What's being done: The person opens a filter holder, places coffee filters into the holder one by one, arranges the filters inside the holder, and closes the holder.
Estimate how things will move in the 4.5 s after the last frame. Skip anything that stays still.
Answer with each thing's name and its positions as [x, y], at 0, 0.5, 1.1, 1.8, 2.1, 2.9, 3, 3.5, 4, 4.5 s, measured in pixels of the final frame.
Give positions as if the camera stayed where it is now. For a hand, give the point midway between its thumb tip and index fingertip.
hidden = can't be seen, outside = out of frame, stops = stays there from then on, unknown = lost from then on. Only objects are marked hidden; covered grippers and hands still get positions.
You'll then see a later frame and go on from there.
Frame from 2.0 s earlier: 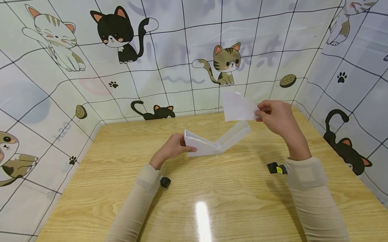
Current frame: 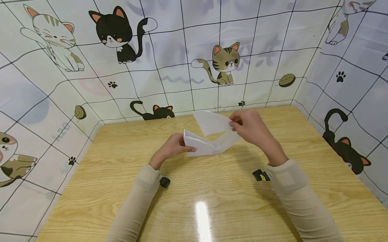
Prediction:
white paper coffee filter: [211, 123] [204, 127] [200, 130] [198, 132] [198, 131] [199, 131] [198, 132] [198, 134] stops
right hand: [232, 124] [224, 128] [219, 131] [216, 133] [216, 134] [217, 135] [217, 135] [216, 137] stops

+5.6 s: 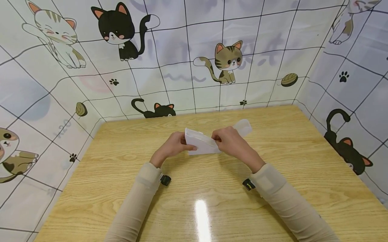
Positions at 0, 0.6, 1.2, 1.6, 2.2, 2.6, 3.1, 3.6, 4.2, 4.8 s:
right hand: [216, 142] [216, 143] [216, 144] [217, 145] [219, 142] [224, 134] [232, 127] [244, 120] [246, 124] [247, 127]

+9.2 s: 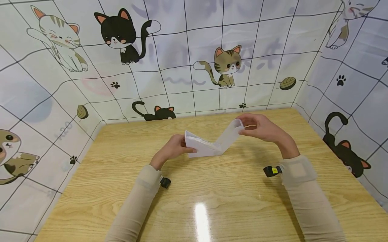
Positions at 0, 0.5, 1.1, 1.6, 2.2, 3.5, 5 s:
right hand: [240, 127] [238, 126] [236, 126] [235, 125] [233, 125] [231, 124] [228, 124]

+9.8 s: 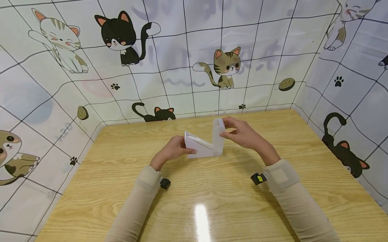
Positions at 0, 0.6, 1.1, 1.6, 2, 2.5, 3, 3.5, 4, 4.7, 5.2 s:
right hand: [221, 128] [220, 128] [219, 129] [219, 130] [218, 131] [217, 131] [216, 132] [215, 134] stops

